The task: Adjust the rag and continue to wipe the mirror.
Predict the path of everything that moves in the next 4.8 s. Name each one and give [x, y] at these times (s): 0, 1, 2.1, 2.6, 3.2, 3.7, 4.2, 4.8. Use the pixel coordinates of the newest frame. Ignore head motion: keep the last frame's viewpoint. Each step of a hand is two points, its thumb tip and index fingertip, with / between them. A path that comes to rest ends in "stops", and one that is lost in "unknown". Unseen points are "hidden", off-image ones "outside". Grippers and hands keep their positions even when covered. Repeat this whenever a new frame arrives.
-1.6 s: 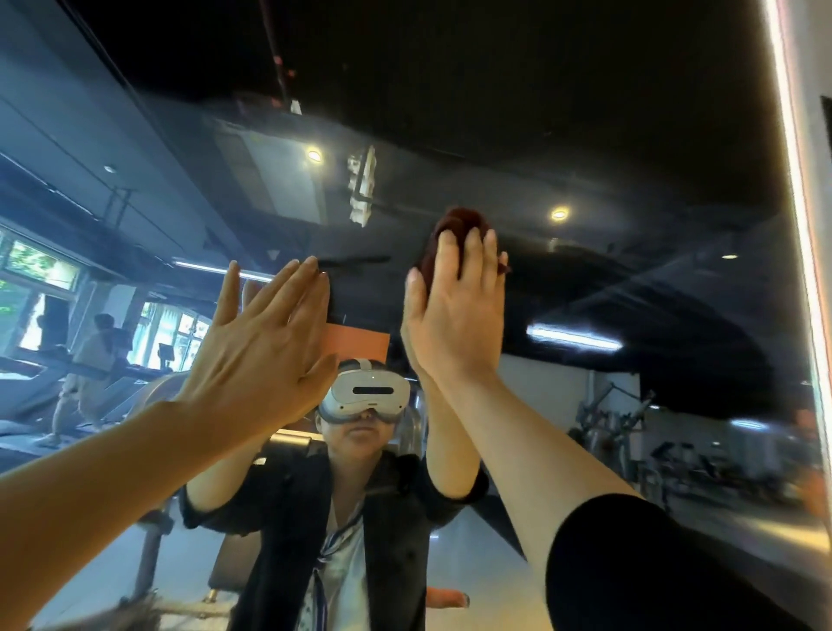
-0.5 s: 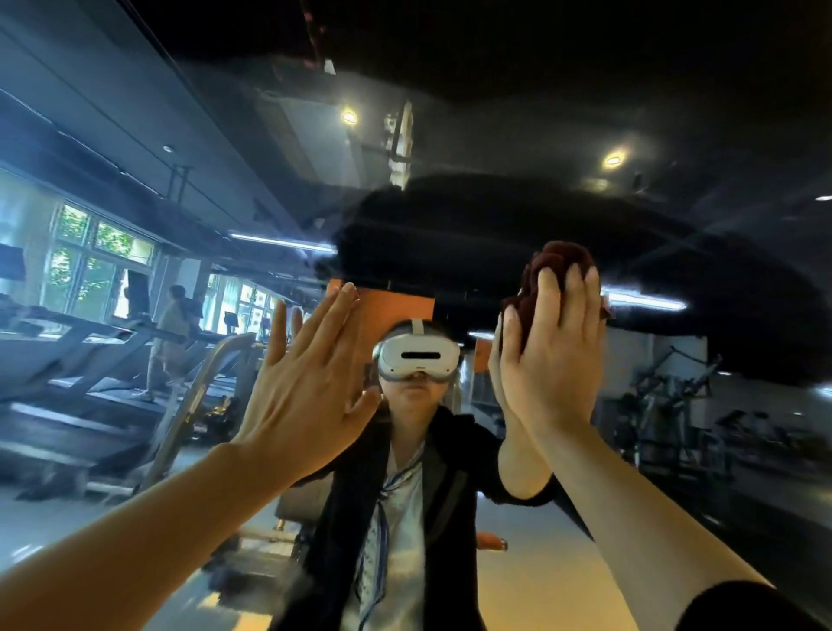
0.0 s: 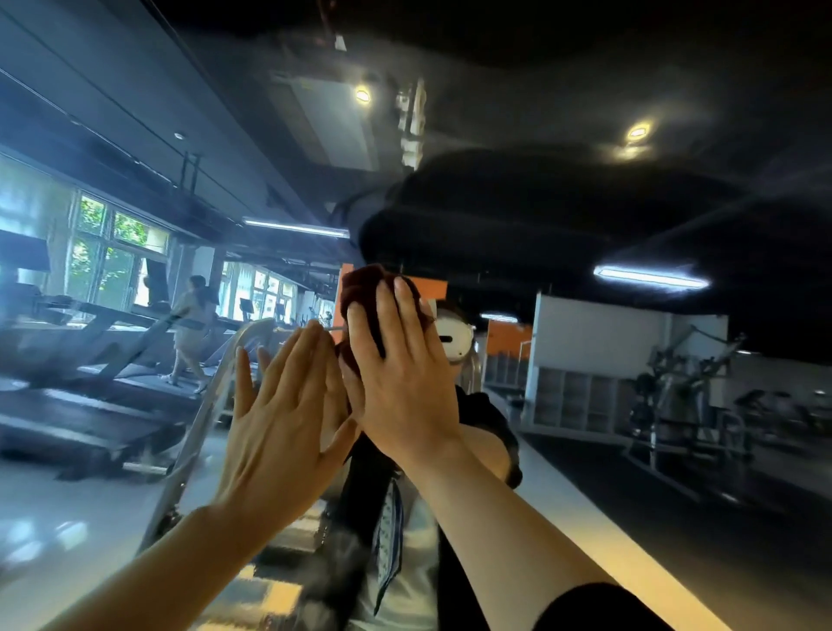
dark red rag: [378, 312] [401, 424] [376, 549] [654, 597] outside outside outside [305, 618]
left hand: [357, 412]/[324, 336] [382, 527]/[337, 448] outside/[327, 568] outside outside outside outside [244, 615]/[245, 537]
right hand: [345, 346]/[365, 301] [370, 463]/[383, 410] [360, 601]/[357, 545] [626, 624]/[642, 578] outside outside outside outside/[286, 623]

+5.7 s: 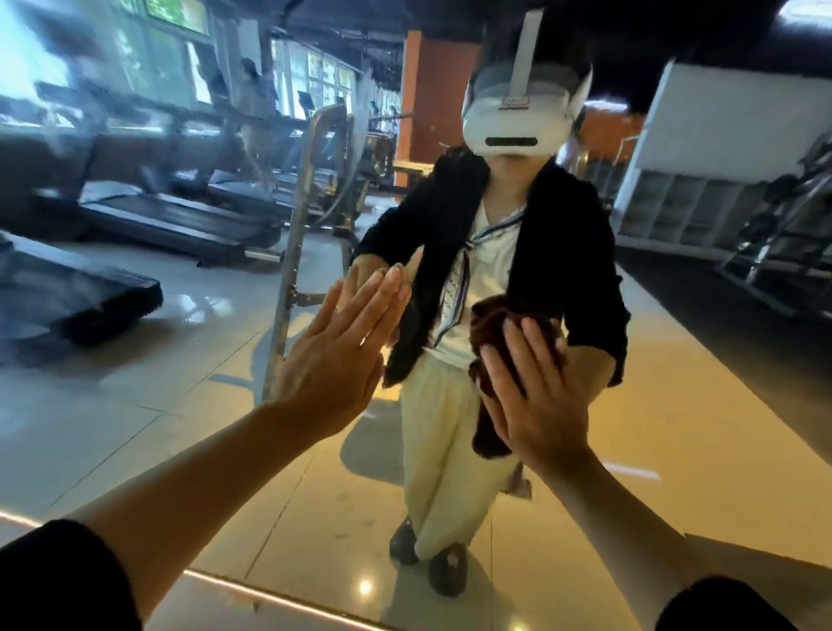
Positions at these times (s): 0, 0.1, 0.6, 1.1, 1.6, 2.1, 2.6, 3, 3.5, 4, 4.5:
dark red rag: [514, 342] [496, 297] [521, 261] [376, 294] [350, 192] [431, 20] outside outside outside outside outside
left hand: [375, 341]/[398, 283] [371, 339]/[396, 280] [324, 338]/[307, 271] [271, 256]/[265, 184] [271, 269]/[264, 188] [301, 73]/outside [316, 33]/outside [308, 24]/outside [299, 8]/outside outside outside
right hand: [480, 372]/[486, 330] [462, 331]/[477, 285] [486, 277]/[508, 238] [358, 326]/[358, 287] [319, 226]/[341, 176] [382, 70]/outside outside outside outside outside outside

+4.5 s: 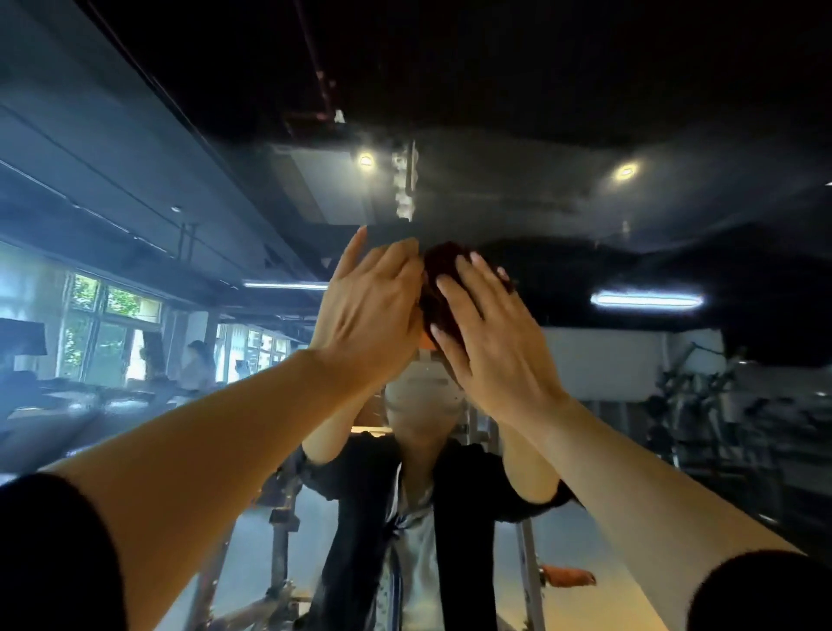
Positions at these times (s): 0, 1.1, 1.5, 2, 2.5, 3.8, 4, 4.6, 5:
dark red rag: [459, 286] [371, 243] [431, 244] [316, 232] [238, 268] [372, 440] [543, 365] [500, 444] outside
left hand: [416, 298]/[420, 267] [284, 318]/[273, 256] [233, 344]/[224, 295] [181, 346]/[173, 276] [195, 351]/[184, 282] [334, 499]/[312, 414] [340, 509]/[319, 423] outside/[317, 581] outside/[325, 585]
right hand: [441, 319]/[450, 277] [339, 267]/[360, 232] [400, 264]/[430, 231] [284, 255]/[309, 220] [204, 298]/[229, 257] [358, 484]/[359, 428] [510, 373]/[542, 338] [463, 464]/[487, 419] outside

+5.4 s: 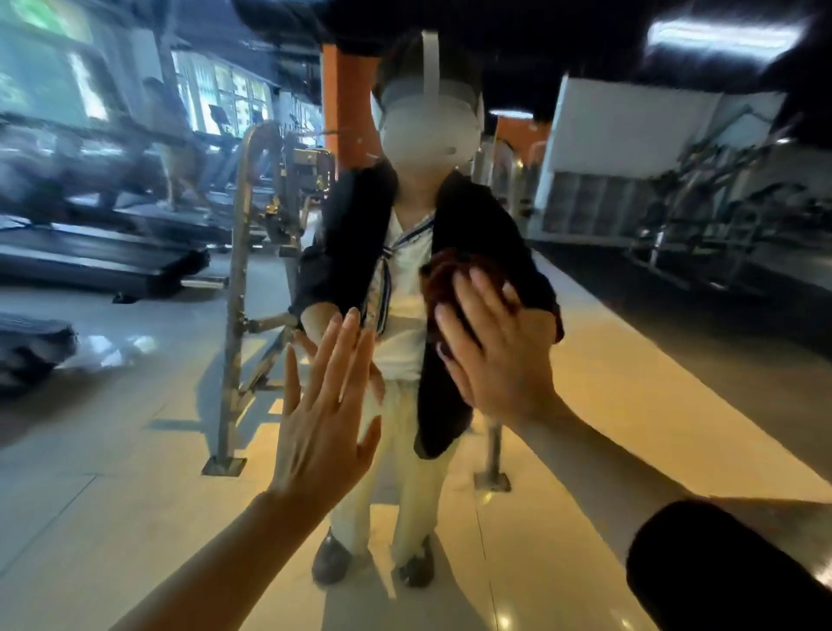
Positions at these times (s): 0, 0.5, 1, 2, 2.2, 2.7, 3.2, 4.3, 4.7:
dark red rag: [465, 297] [412, 299] [412, 216] [296, 185] [235, 175] outside outside outside outside
left hand: [374, 415]/[357, 328] [336, 471]/[306, 380] [280, 451]/[237, 363] [125, 189]/[93, 94] [113, 187]/[74, 88] [126, 195]/[95, 97] outside outside outside
right hand: [444, 334]/[444, 293] [395, 334]/[395, 296] [378, 246]/[393, 204] [262, 164]/[319, 130] [205, 181]/[249, 141] [191, 10]/outside outside outside outside

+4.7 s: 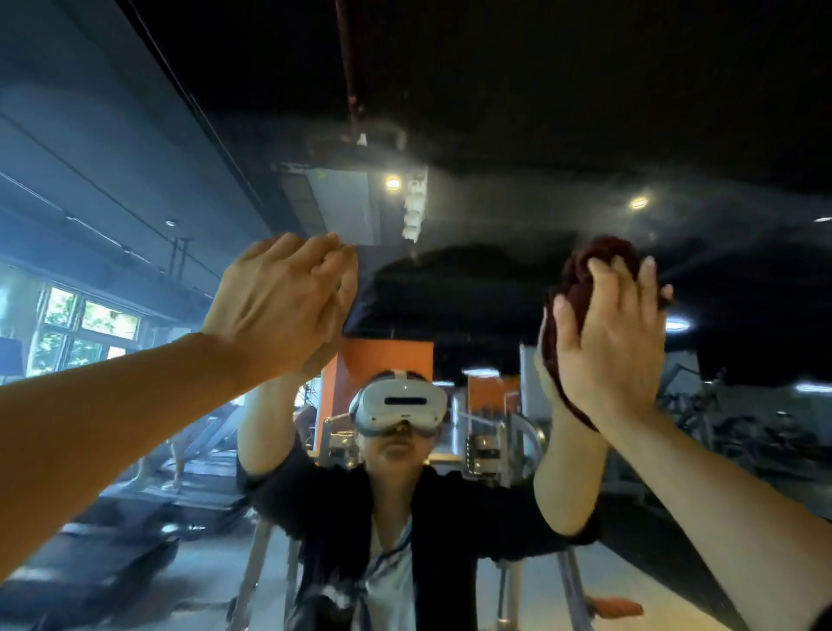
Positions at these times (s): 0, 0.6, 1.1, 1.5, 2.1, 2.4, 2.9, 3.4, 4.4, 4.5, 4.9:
dark red rag: [603, 302] [420, 191] [263, 204] [388, 231] [222, 355] [433, 340] [208, 485] [458, 433] outside [288, 601] outside
left hand: [350, 272]/[332, 260] [254, 272]/[246, 236] [179, 325]/[171, 280] [221, 374]/[210, 316] [208, 485]/[161, 400] [256, 515]/[210, 416] outside/[138, 516] outside/[208, 568] outside outside outside
right hand: [569, 295]/[596, 268] [379, 202]/[407, 170] [221, 235]/[244, 189] [350, 253]/[374, 216] [179, 406]/[206, 354] [393, 367]/[418, 320] [144, 543]/[182, 474] [422, 457]/[444, 405] outside outside/[264, 582] outside

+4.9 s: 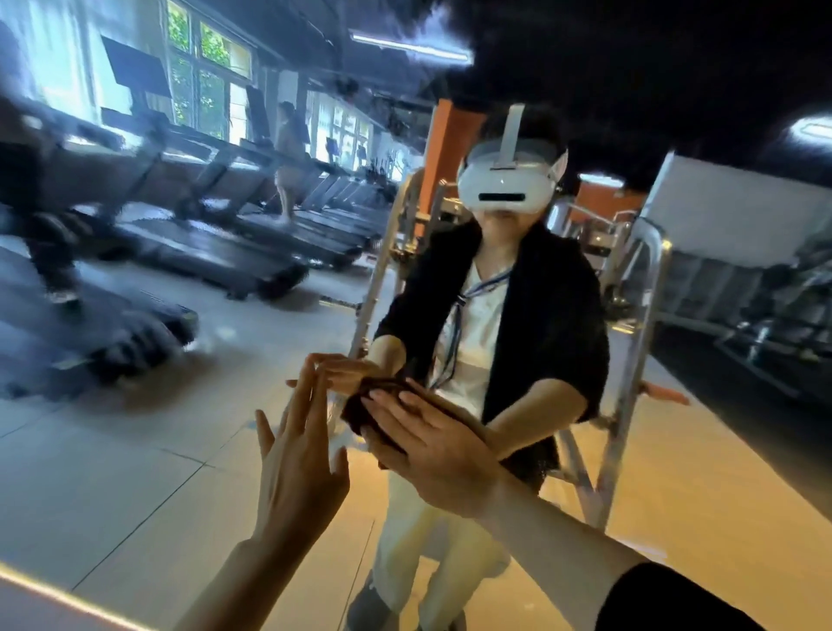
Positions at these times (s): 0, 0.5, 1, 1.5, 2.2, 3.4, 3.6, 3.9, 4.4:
dark red rag: [390, 411] [488, 437] [666, 335] [725, 429] [536, 440] [289, 443] [329, 331] [239, 390] [245, 337]
left hand: [346, 452]/[327, 358] [423, 490]/[402, 399] [467, 515]/[463, 419] [514, 580]/[507, 475] [428, 531]/[412, 446] [234, 418]/[234, 360] [212, 417]/[206, 352] [190, 412]/[173, 352] [214, 420]/[183, 345]
right hand: [390, 442]/[367, 408] [482, 468]/[463, 439] [624, 354]/[646, 314] [676, 441]/[702, 405] [512, 467]/[524, 434] [290, 461]/[267, 438] [309, 354]/[308, 317] [234, 423]/[213, 389] [240, 373]/[221, 336]

